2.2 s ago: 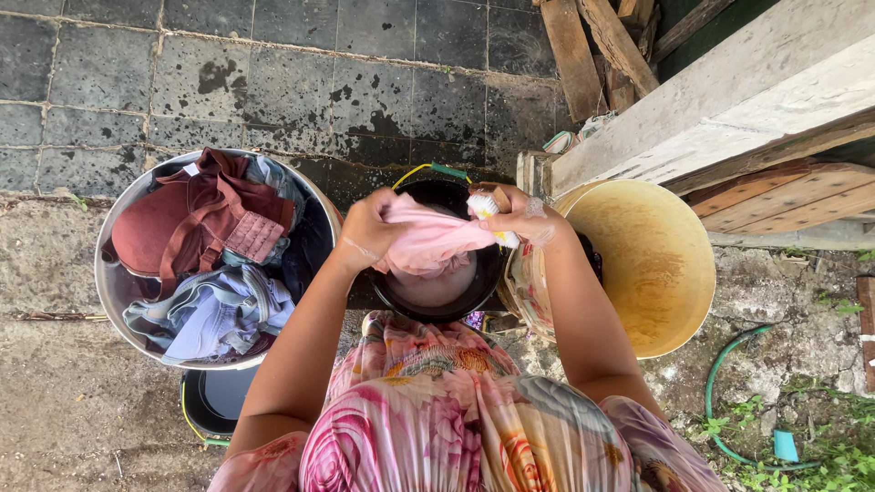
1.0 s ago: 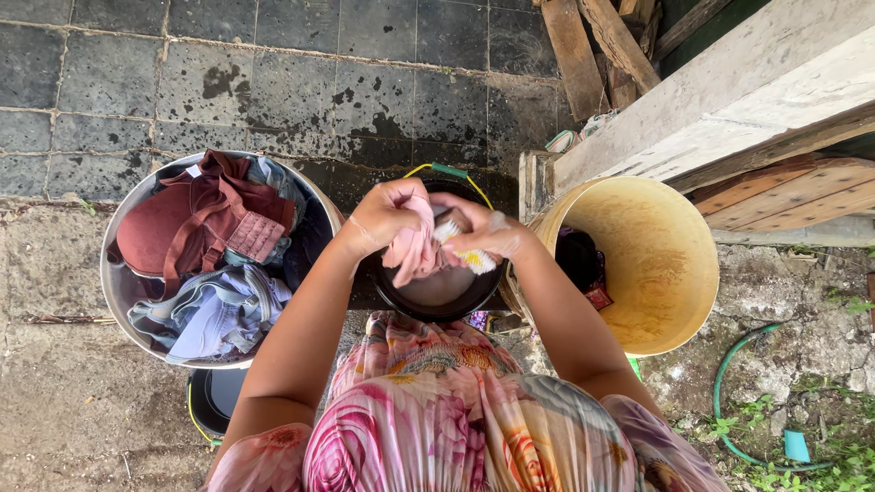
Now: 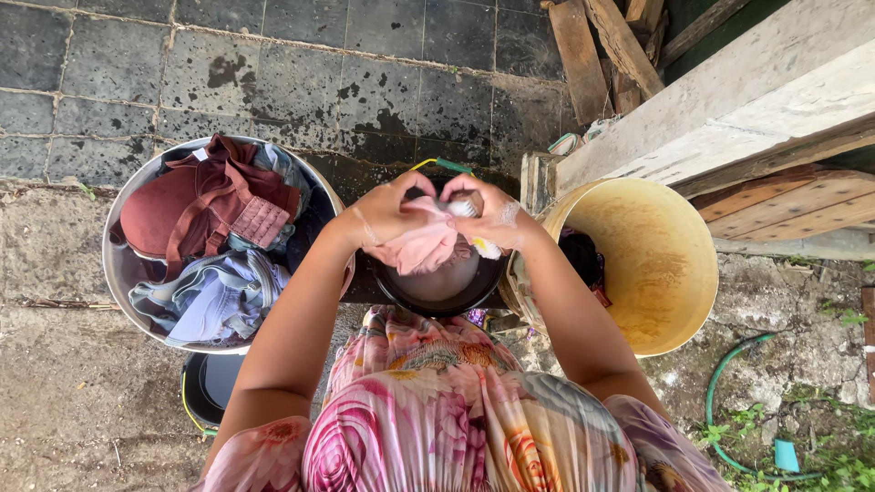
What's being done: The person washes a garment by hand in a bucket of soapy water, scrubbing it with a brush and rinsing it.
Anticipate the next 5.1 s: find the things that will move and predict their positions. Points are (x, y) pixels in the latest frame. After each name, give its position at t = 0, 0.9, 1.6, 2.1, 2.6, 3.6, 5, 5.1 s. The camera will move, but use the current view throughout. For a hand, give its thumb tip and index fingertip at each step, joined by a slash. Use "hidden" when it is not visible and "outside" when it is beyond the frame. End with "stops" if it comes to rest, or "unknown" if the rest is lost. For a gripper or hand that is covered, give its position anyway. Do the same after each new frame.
pink garment: (424, 241) (425, 231) (444, 223) (428, 224) (417, 198) (420, 206) (414, 224) (420, 232)
scrub brush with white and yellow bristles: (474, 228) (486, 211) (517, 176) (491, 186) hidden hidden hidden (465, 200)
left hand: (425, 214)/(425, 197) (405, 201)/(417, 189) (437, 221)/(423, 243) (413, 185)/(450, 208) (387, 177)/(434, 179) (382, 194)/(424, 191) (378, 199)/(423, 194) (371, 199)/(419, 189)
right hand: (449, 226)/(443, 198) (481, 229)/(470, 205) (508, 166)/(514, 138) (474, 162)/(485, 138) (410, 235)/(418, 198) (405, 250)/(409, 216) (427, 216)/(428, 182) (456, 189)/(463, 161)

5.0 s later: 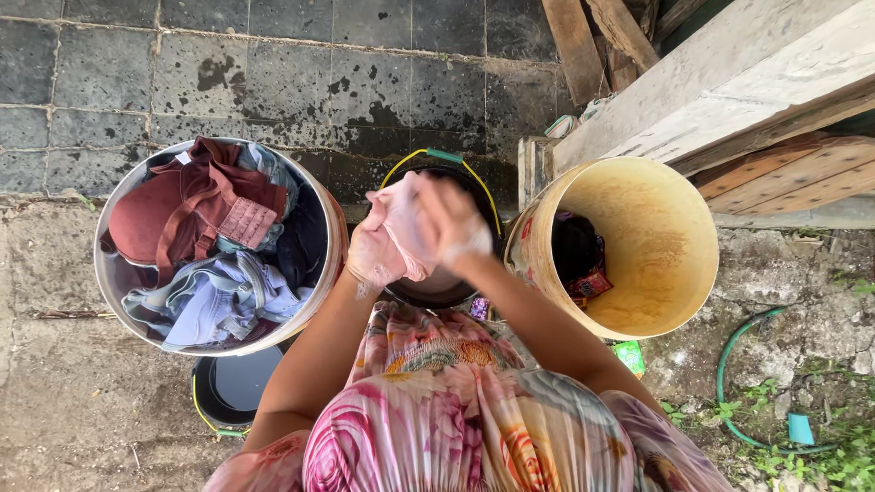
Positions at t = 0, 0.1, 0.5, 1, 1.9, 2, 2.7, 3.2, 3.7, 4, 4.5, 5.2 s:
pink garment: (407, 221) (413, 229) (402, 203) (412, 230) (442, 247) (440, 246) (436, 242) (423, 220) (421, 243) (423, 236) (409, 251) (416, 232)
scrub brush with white and yellow bristles: hidden (459, 195) (457, 245) (504, 214) (493, 208) (494, 205) (464, 206) hidden hidden hidden hidden (576, 255)
left hand: (370, 197)/(415, 190) (362, 198)/(410, 185) (346, 171)/(398, 163) (357, 182)/(377, 202) (453, 213)/(447, 217) (455, 207)/(446, 202) (427, 207)/(437, 212) (416, 213)/(429, 214) (415, 213)/(434, 210) (381, 202)/(438, 211) (365, 202)/(433, 203) (396, 184)/(429, 200)
right hand: (420, 213)/(420, 178) (449, 184)/(455, 155) (445, 244)/(433, 225) (492, 207)/(496, 184) (485, 212)/(470, 189) (489, 205)/(474, 184) (452, 178)/(466, 158) (423, 229)/(421, 195) (425, 217)/(420, 186) (408, 249)/(396, 221) (417, 225)/(410, 197) (580, 229)/(582, 228)

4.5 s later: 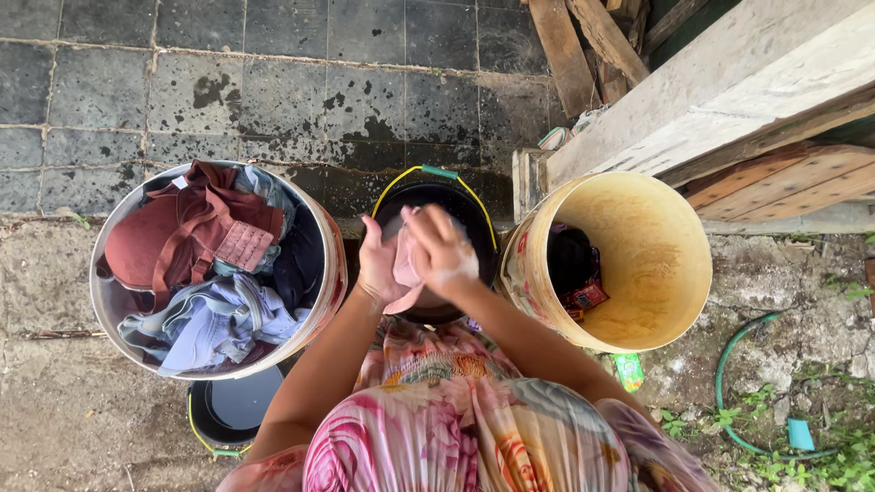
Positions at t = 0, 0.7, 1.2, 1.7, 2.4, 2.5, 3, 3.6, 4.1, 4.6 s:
pink garment: (406, 260) (412, 240) (414, 251) (408, 244) (422, 226) (433, 247) (447, 220) (437, 228) (435, 228) (428, 235)
left hand: (360, 212)/(429, 211) (392, 192)/(425, 208) (427, 234)/(429, 234) (412, 203)/(419, 199) (428, 180)/(434, 183) (420, 188)/(421, 195) (455, 251)/(453, 199) (424, 199)/(429, 199) (420, 206)/(436, 214) (406, 215)/(433, 220)
right hand: (414, 234)/(406, 207) (577, 232)/(579, 231) (476, 226)/(462, 204) (487, 201)/(485, 211) (431, 254)/(434, 258) (462, 235)/(458, 231) (480, 186)/(468, 186) (474, 198)/(467, 194) (463, 209)/(450, 204) (462, 214)/(451, 210)

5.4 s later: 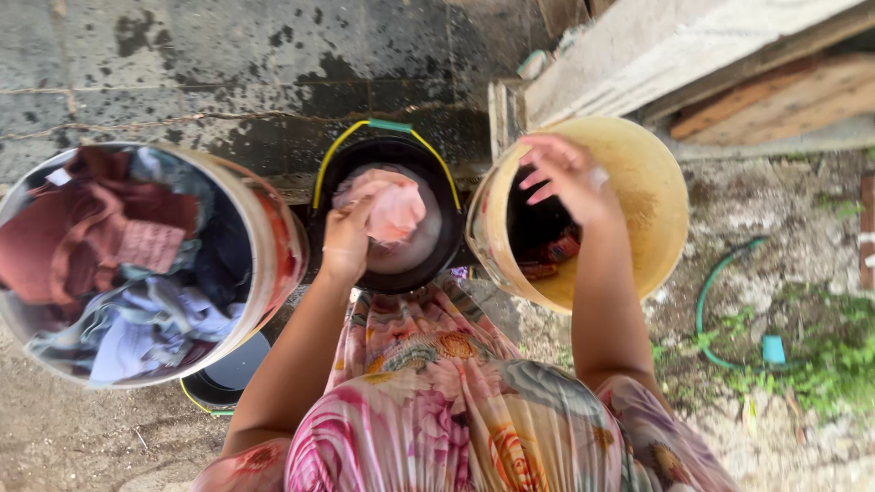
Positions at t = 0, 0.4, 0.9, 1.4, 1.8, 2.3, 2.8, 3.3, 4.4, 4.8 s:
pink garment: (387, 206) (372, 199) (390, 213) (389, 223) (392, 220) (362, 234) (355, 236) (372, 226) (375, 221) (388, 237)
scrub brush with white and yellow bristles: hidden hidden hidden hidden (611, 212) (502, 221) (436, 226) (401, 216) (407, 218) (435, 205)
left hand: (371, 195)/(383, 202) (346, 189)/(362, 191) (368, 207)/(389, 200) (370, 217)/(391, 211) (363, 200)/(393, 192) (313, 226)/(360, 216) (310, 228)/(351, 214) (354, 228)/(384, 213) (355, 222)/(388, 209) (348, 214)/(379, 203)
right hand: (533, 158)/(522, 145) (483, 211)/(484, 216) (477, 266)/(475, 264) (507, 251)/(502, 239) (627, 226)/(609, 188) (427, 216)/(433, 207) (428, 220)/(423, 218) (386, 235)/(383, 209) (393, 234)/(389, 209) (447, 200)/(444, 185)

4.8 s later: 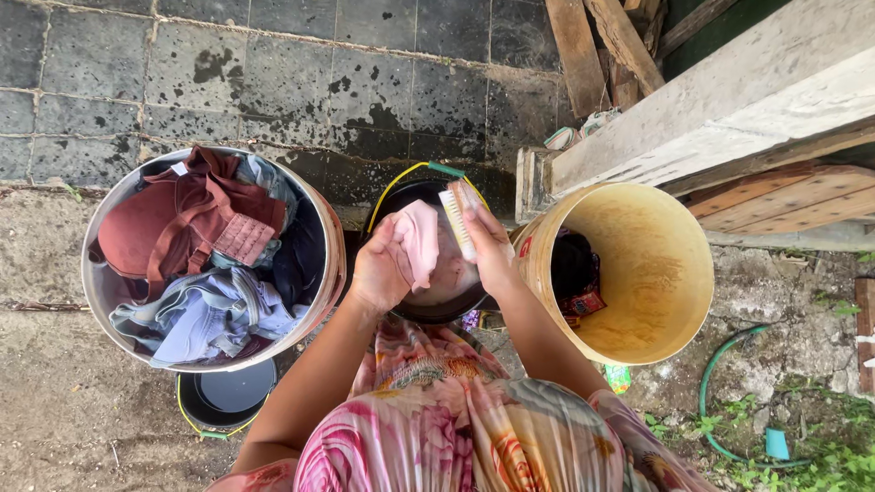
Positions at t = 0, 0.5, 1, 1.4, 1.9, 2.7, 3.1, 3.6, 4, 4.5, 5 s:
pink garment: (417, 243) (417, 245) (422, 231) (420, 240) (413, 248) (418, 249) (416, 240) (409, 230) (429, 208) (452, 207) (491, 196)
scrub brush with white and yellow bristles: (459, 221) (443, 224) (439, 237) (465, 217) (432, 240) (525, 213) (577, 231) hidden hidden hidden hidden
left hand: (385, 218)/(412, 212) (360, 221)/(443, 218) (350, 218)/(426, 212) (340, 210)/(433, 205) (349, 206)/(431, 208) (340, 211)/(428, 216) (346, 193)/(430, 201) (370, 179)/(423, 182) (411, 190)/(422, 175) (394, 187)/(389, 181) (375, 193)/(387, 171)
right hand: (471, 217)/(469, 204) (429, 246)/(433, 213) (418, 251)/(417, 233) (475, 208)/(464, 191) (420, 252)/(418, 212) (514, 211)/(525, 191) (573, 233)/(592, 213) (463, 252)/(475, 227) (423, 239)/(419, 230) (538, 215)/(528, 185) (638, 173)/(635, 166)

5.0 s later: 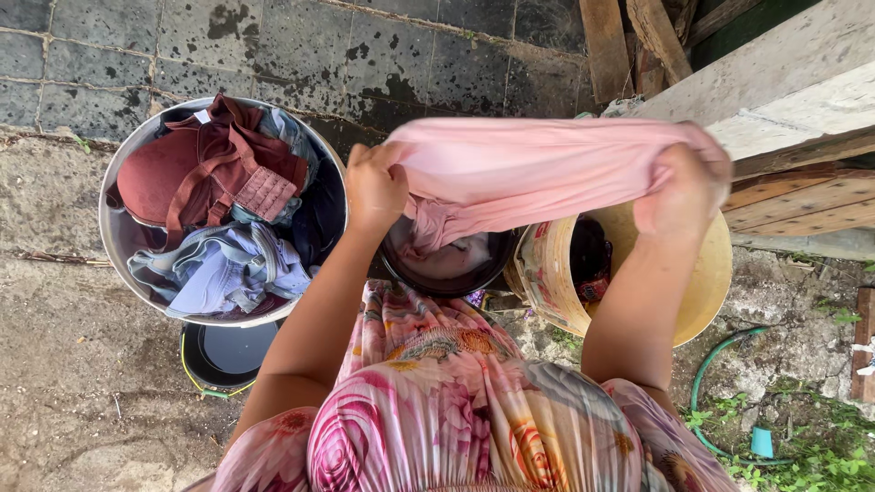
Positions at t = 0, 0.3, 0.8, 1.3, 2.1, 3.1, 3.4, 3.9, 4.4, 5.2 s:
pink garment: (513, 174) (474, 185) (472, 191) (467, 200) (413, 208) (426, 215) (433, 220) (448, 227) (441, 215) (463, 191)
left hand: (393, 166)/(407, 143) (417, 162)/(421, 124) (461, 210)/(471, 147) (420, 158)/(387, 131) (426, 164)/(430, 158) (453, 205)/(472, 196) (457, 216)/(485, 199) (457, 195)/(456, 193) (426, 168)/(449, 153) (433, 154)/(431, 156)
right hand: (668, 156)/(667, 148) (570, 184)/(573, 160) (492, 172)/(498, 164) (516, 184)/(514, 181) (440, 282)/(414, 264) (471, 175)/(458, 174) (499, 180)/(496, 180) (486, 194)/(474, 189) (503, 169)/(493, 197) (534, 127)/(527, 135)

